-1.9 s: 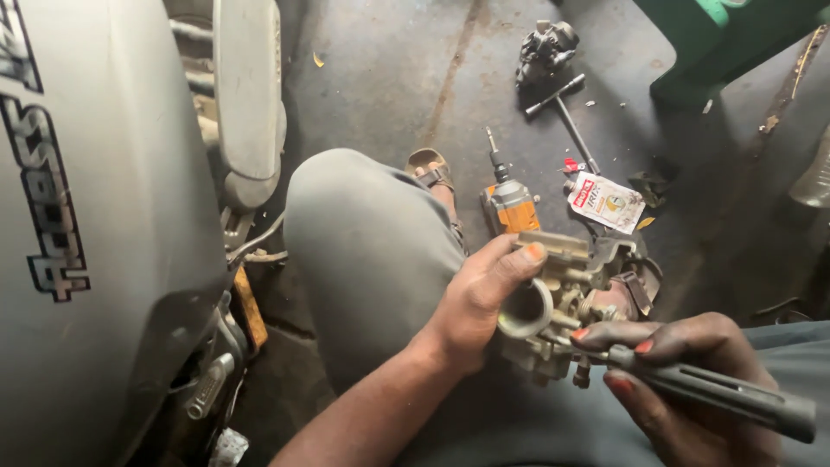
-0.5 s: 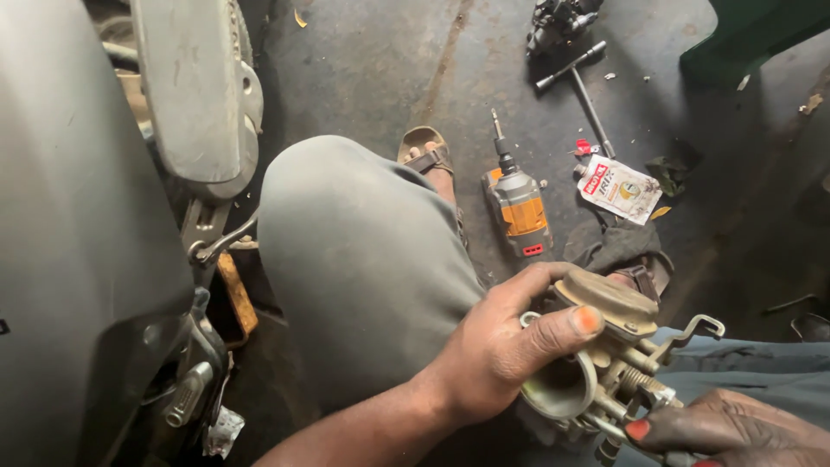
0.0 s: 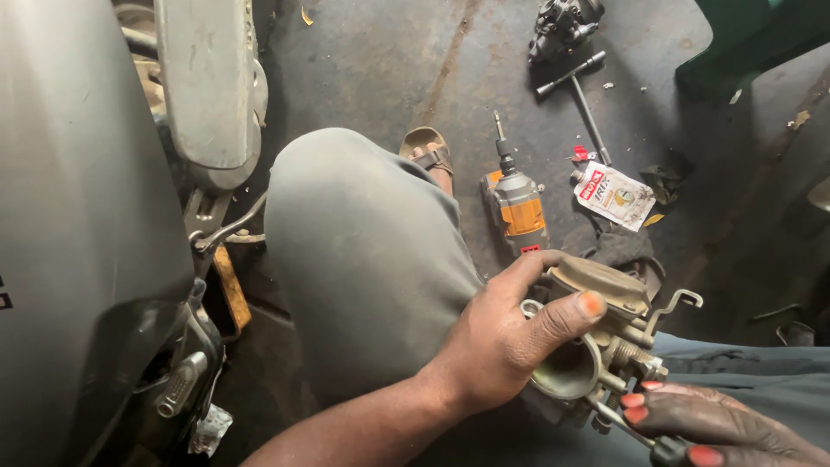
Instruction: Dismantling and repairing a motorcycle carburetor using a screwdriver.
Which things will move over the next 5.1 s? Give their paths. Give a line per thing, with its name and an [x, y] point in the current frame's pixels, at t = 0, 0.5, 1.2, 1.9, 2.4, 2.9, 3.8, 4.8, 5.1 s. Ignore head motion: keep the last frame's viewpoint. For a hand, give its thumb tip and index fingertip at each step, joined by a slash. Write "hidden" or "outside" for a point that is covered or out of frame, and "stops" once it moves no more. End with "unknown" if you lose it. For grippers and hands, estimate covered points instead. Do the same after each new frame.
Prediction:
dirty metal carburetor: [597, 341] [596, 339] [583, 328] [581, 335] [593, 373] [588, 403] [622, 369] [631, 428] [630, 433]
black-handled screwdriver: [672, 451] [667, 449] [646, 434] [646, 425] [633, 457] outside outside outside outside
left hand: [591, 300]/[588, 274] [596, 303]/[586, 278] [568, 279]/[583, 267] [561, 279]/[596, 276] [543, 310]/[599, 300] [526, 349]/[593, 329] [582, 310]/[624, 318] [618, 370]/[649, 377] [618, 377]/[652, 385]
right hand: [715, 453]/[657, 418] [705, 466]/[675, 432] [659, 425]/[648, 375] [663, 427]/[650, 369] unknown

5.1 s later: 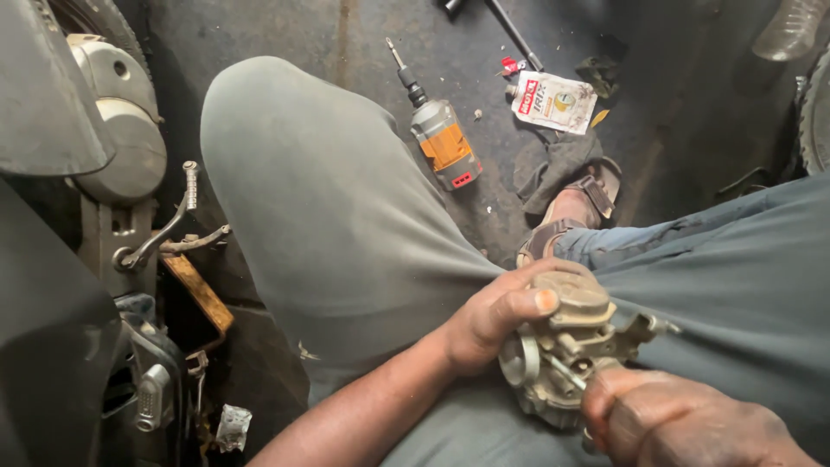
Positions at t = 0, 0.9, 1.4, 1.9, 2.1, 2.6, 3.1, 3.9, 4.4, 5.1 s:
black-handled screwdriver: [603, 400] [599, 399] [612, 380] [649, 417] [615, 432] [608, 410] [697, 388] [687, 387] [656, 392] [640, 393]
left hand: [543, 296]/[590, 292] [561, 298]/[598, 295] [557, 293]/[602, 294] [545, 295]/[591, 284] [547, 295]/[591, 287] [552, 288]/[589, 276] [568, 287]/[592, 284] [591, 301]/[604, 292] stops
right hand: outside outside outside [624, 397]/[636, 362] [593, 423]/[586, 398] [594, 420]/[620, 411] [694, 373]/[652, 325] [688, 413]/[706, 385] [658, 407]/[682, 391] [619, 399]/[650, 388]

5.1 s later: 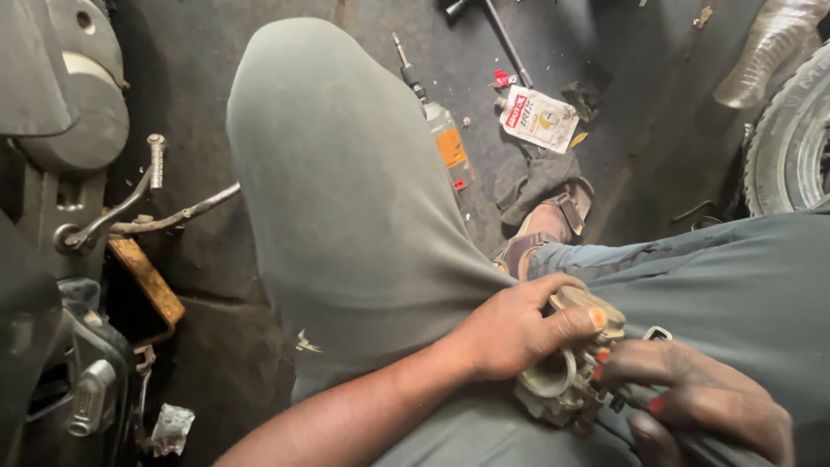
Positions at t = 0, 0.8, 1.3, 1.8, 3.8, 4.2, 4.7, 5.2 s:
dirty metal carburetor: [571, 363] [575, 361] [575, 361] [575, 365] [580, 366] stops
black-handled screwdriver: [655, 405] [668, 401] [675, 403] [691, 411] [782, 422] [718, 434] [730, 429] [659, 399]
left hand: [596, 318]/[599, 307] [601, 320]/[602, 308] [599, 318]/[601, 308] [599, 323]/[600, 309] [588, 316]/[594, 310] [588, 296]/[605, 312] [591, 294]/[598, 311] [591, 289]/[598, 307]
right hand: [635, 409]/[663, 400] [653, 413]/[673, 412] [662, 410]/[682, 392] [681, 412]/[705, 393] outside [781, 448]/[783, 412] [817, 457]/[720, 426] outside

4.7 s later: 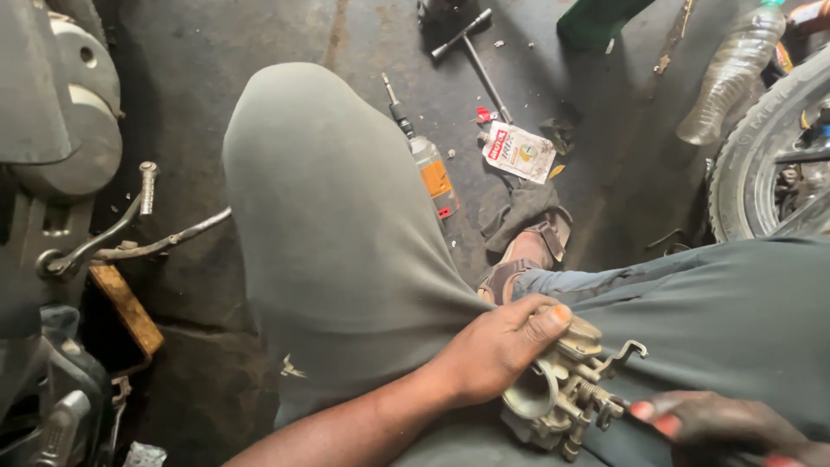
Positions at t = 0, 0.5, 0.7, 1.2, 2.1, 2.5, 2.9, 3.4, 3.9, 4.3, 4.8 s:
black-handled screwdriver: [694, 435] [621, 406] [607, 401] [685, 407] [619, 397] [616, 395] [605, 393] [608, 397] [598, 406] [599, 397] [607, 397]
right hand: [769, 455]/[685, 432] outside outside [822, 435]/[721, 452] [732, 446]/[699, 456] outside outside outside outside outside outside

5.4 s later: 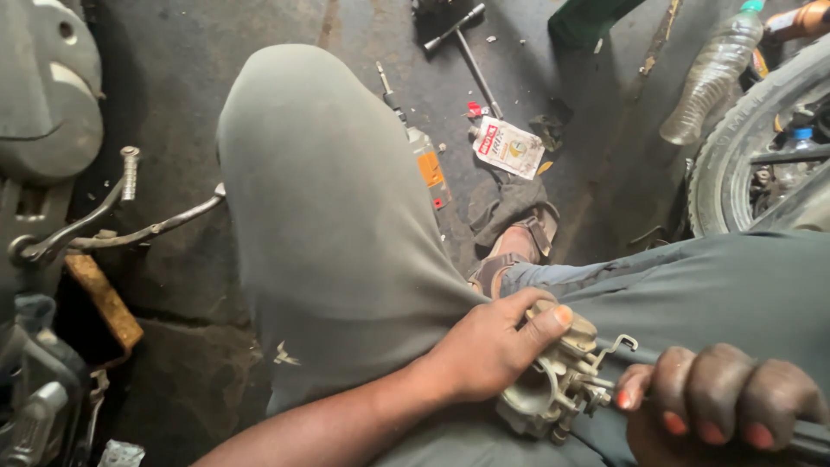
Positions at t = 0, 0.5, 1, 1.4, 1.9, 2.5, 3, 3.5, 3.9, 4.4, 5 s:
black-handled screwdriver: [694, 409] [688, 416] [687, 425] [685, 423] [686, 427] [679, 426] [684, 429] [684, 424] [693, 437] [698, 445] [696, 435]
left hand: [564, 314]/[562, 320] [571, 318]/[565, 321] [578, 325]/[566, 318] [574, 319]/[568, 315] [577, 325]/[569, 322] [579, 324]/[571, 322] [578, 327]/[570, 324] stops
right hand: [801, 419]/[765, 444] [749, 432]/[736, 456] [759, 442]/[733, 466] [760, 449]/[730, 466] [763, 462]/outside [755, 453]/outside [746, 464]/outside [767, 461]/outside [784, 460]/outside [765, 465]/outside [789, 453]/outside

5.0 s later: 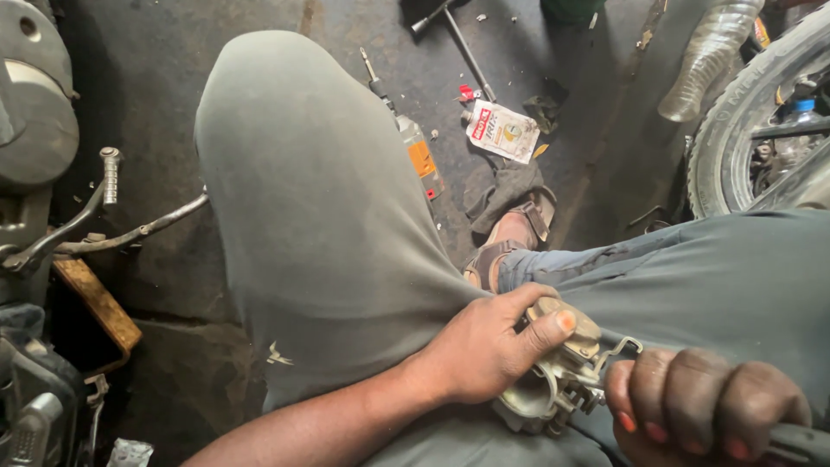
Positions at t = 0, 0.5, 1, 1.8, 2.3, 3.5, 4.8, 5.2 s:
dirty metal carburetor: [551, 368] [547, 370] [543, 333] [499, 369] [498, 373] stops
black-handled screwdriver: [694, 419] [676, 417] [666, 407] [644, 385] [634, 384] [634, 413] [635, 426] [624, 433]
left hand: [567, 320]/[562, 314] [552, 326]/[551, 308] [538, 326]/[519, 253] [546, 317]/[524, 328] [547, 321]/[520, 330] [545, 322]/[521, 332] [548, 323]/[525, 329] [546, 322]/[531, 327]
right hand: [786, 433]/[750, 456] [803, 396]/[790, 396] unknown

